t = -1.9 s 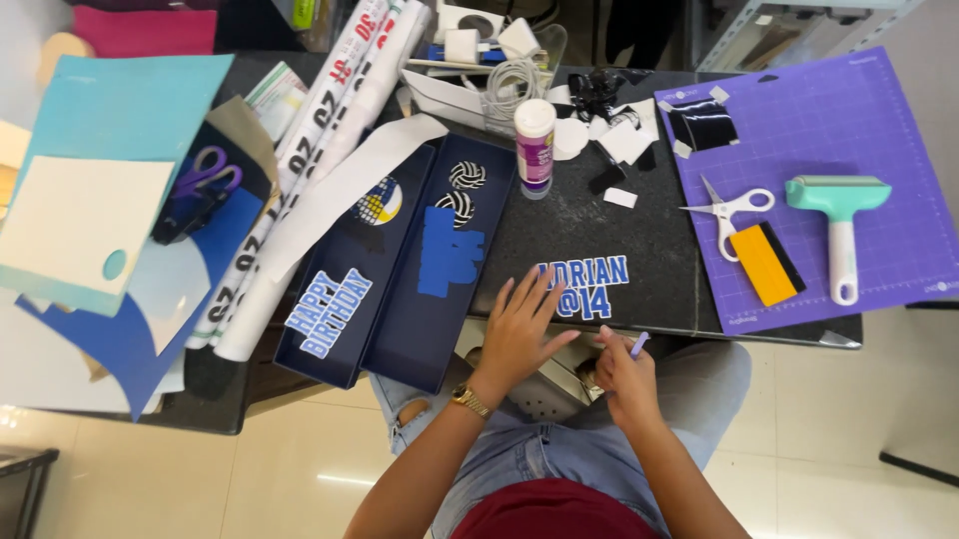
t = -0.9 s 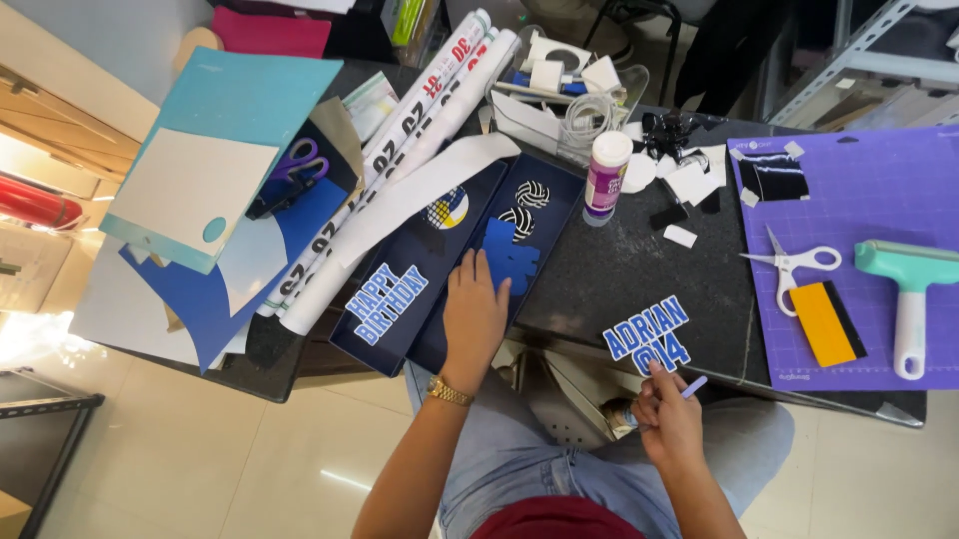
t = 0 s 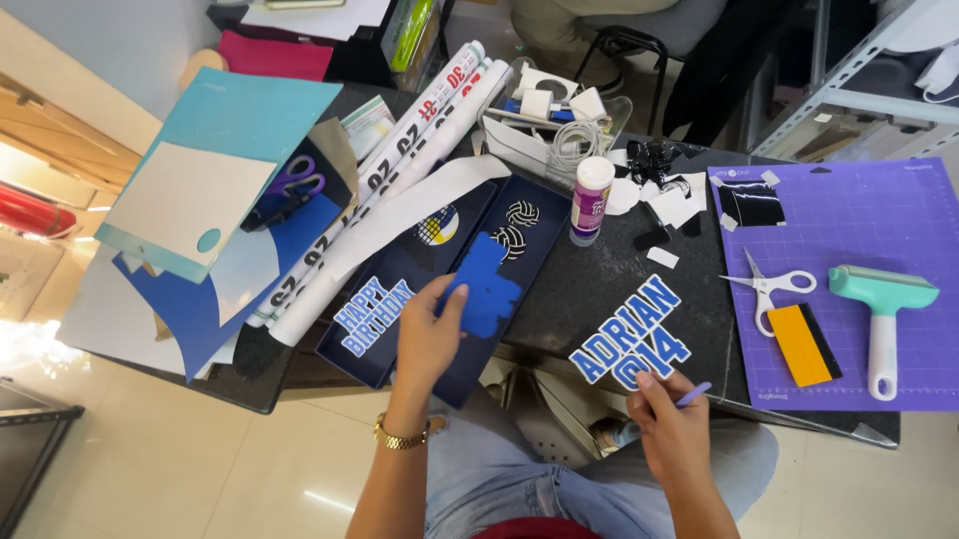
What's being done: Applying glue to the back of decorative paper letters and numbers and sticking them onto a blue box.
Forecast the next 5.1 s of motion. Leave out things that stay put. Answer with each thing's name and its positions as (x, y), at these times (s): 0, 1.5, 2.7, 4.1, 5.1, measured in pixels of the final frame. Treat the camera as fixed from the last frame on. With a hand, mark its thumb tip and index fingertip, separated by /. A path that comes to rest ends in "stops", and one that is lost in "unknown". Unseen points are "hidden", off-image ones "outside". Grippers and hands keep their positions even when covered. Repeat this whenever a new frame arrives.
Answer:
ADRIAN @14 paper cutout: (631, 335) (593, 343) (640, 338) (592, 296) (639, 351)
purple weeding pick: (688, 398) (699, 378) (724, 414) (658, 397) (762, 468)
left hand: (465, 286)/(469, 275) (569, 345)/(587, 335) (584, 354)/(586, 329) (570, 282)/(572, 284) (580, 337)/(587, 331)
right hand: (638, 373)/(644, 388) (634, 357)/(632, 350) (681, 371)/(670, 387) (649, 339)/(644, 335) (749, 359)/(714, 369)

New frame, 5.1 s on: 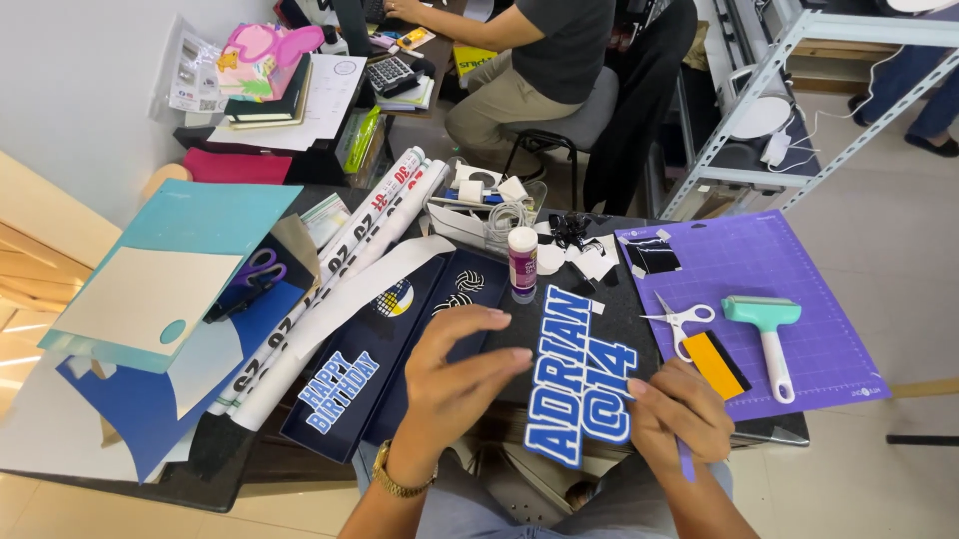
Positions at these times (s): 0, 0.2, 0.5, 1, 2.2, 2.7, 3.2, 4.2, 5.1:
ADRIAN @14 paper cutout: (577, 377) (583, 398) (583, 406) (594, 422) hidden hidden (585, 328) (571, 364) (572, 370)
plain blue backing cutout: hidden hidden hidden hidden (586, 299) (582, 297) (581, 326) hidden (566, 354)
purple weeding pick: (685, 457) (696, 473) (701, 480) (725, 496) (613, 354) (619, 353) (647, 388) (620, 369) (637, 376)
left hand: (522, 359)/(525, 351) (536, 370)/(541, 373) (539, 375)/(542, 383) (551, 390)/(554, 408) (544, 274)/(553, 266) unknown
right hand: (660, 371)/(633, 380) (657, 384)/(637, 392) (653, 391)/(637, 400) (668, 404)/(653, 414) (561, 329)/(571, 363) (578, 335)/(593, 367) (611, 352)/(613, 352) (596, 382)/(605, 353) (609, 386)/(617, 363)

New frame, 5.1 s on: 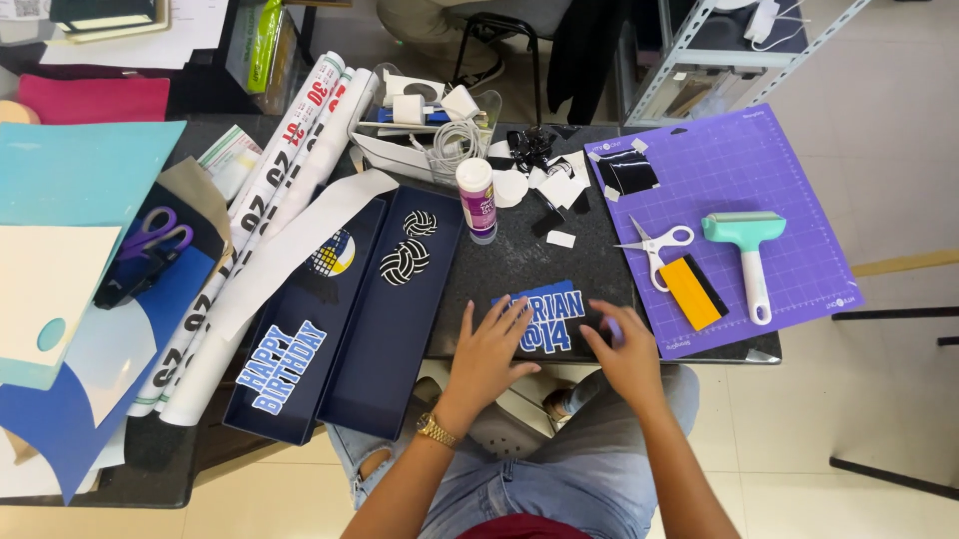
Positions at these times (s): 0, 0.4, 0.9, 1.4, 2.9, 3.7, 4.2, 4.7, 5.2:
ADRIAN @14 paper cutout: (542, 319) (558, 338) (459, 311) (472, 258) (580, 409) (582, 415) (587, 415) (588, 419) (595, 420)
purple weeding pick: (614, 329) (617, 379) (590, 277) (601, 292) stops
purple glue bottle: (477, 196) (477, 196) (477, 196) (488, 198) (734, 470) (718, 473) (720, 473) (723, 471) (746, 465)
left hand: (535, 370)/(533, 311) (550, 383)/(559, 340) (446, 313)/(453, 308) (454, 257)/(464, 243) (578, 435)/(585, 372) (575, 438)/(591, 375) (577, 437)/(592, 375) (578, 441)/(593, 377) (580, 446)/(597, 387)
right hand: (583, 330)/(590, 306) (574, 365)/(577, 378) (599, 289)/(600, 273) (465, 221)/(489, 190) (682, 495)/(781, 446) outside/(778, 448) outside/(782, 450) outside/(789, 451) (784, 534)/(830, 460)

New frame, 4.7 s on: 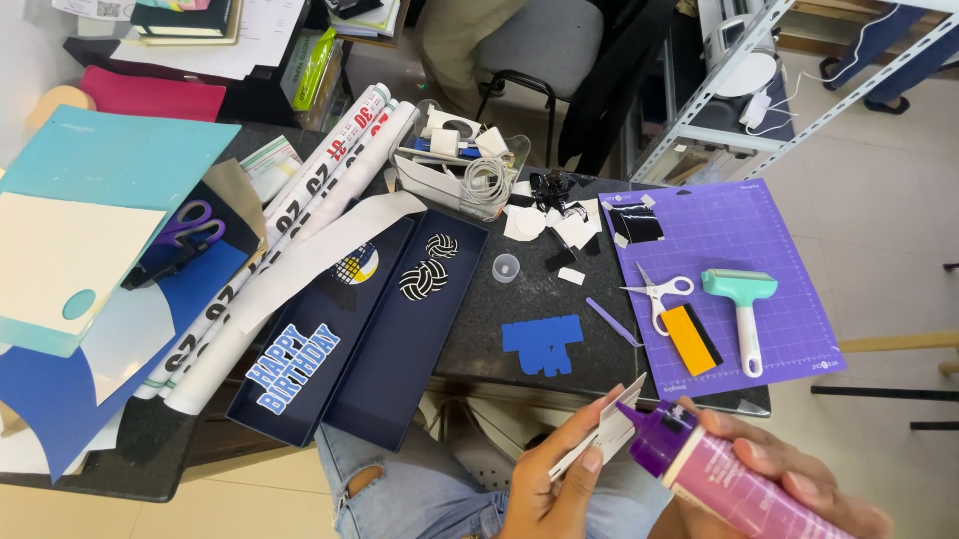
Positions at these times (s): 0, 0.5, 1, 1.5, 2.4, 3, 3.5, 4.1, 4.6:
ADRIAN @14 paper cutout: (607, 427) (612, 428) (615, 431) (613, 434) (617, 439) (616, 437) (628, 443) (630, 438) (619, 433)
purple glue bottle: (731, 481) (752, 476) (751, 482) (726, 488) (738, 488) (718, 501) (754, 488) (726, 498) (770, 509)
left hand: (599, 444)/(611, 391) (599, 449)/(613, 400) (602, 456)/(618, 403) (602, 458)/(611, 406) (605, 462)/(622, 411) (607, 457)/(624, 406) (613, 469)/(629, 416) (617, 466)/(620, 414) (611, 465)/(605, 396)
right hand: outside/(791, 465) outside/(826, 475) outside/(801, 466) outside/(802, 482) outside/(795, 479) outside/(772, 483) outside/(859, 509) outside/(759, 469) outside/(865, 508)

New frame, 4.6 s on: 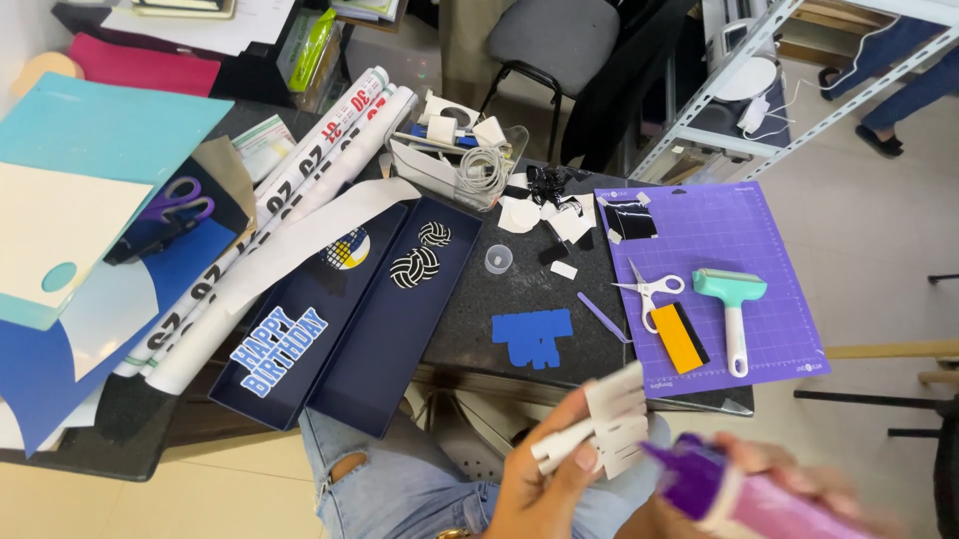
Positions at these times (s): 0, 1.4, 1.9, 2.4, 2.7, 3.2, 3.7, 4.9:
ADRIAN @14 paper cutout: (604, 422) (621, 425) (628, 434) stops
purple glue bottle: (749, 502) (726, 496) (710, 490) (709, 501) (727, 493) (713, 495) (703, 505) (720, 505)
left hand: (595, 453)/(592, 386) (606, 446)/(627, 396) (613, 468)/(627, 416) stops
right hand: outside/(842, 503) outside outside outside outside outside outside outside

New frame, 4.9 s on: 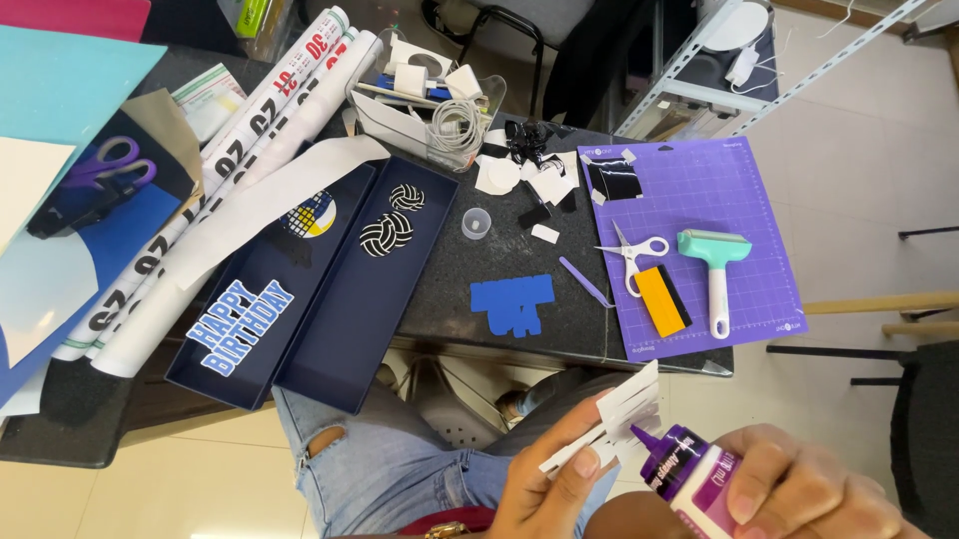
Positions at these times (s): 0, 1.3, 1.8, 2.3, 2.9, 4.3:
ADRIAN @14 paper cutout: (614, 421) (614, 410) (610, 408) (610, 410) (612, 408) (577, 374)
purple glue bottle: (707, 485) (664, 502) (688, 488) (665, 495) (660, 492) (669, 474)
left hand: (595, 452)/(613, 394) (553, 463)/(612, 380) (540, 465)/(609, 377) (548, 467)/(629, 369) (586, 455)/(612, 374) (565, 448)/(568, 365)
right hand: outside outside outside outside outside (802, 535)/(744, 519)

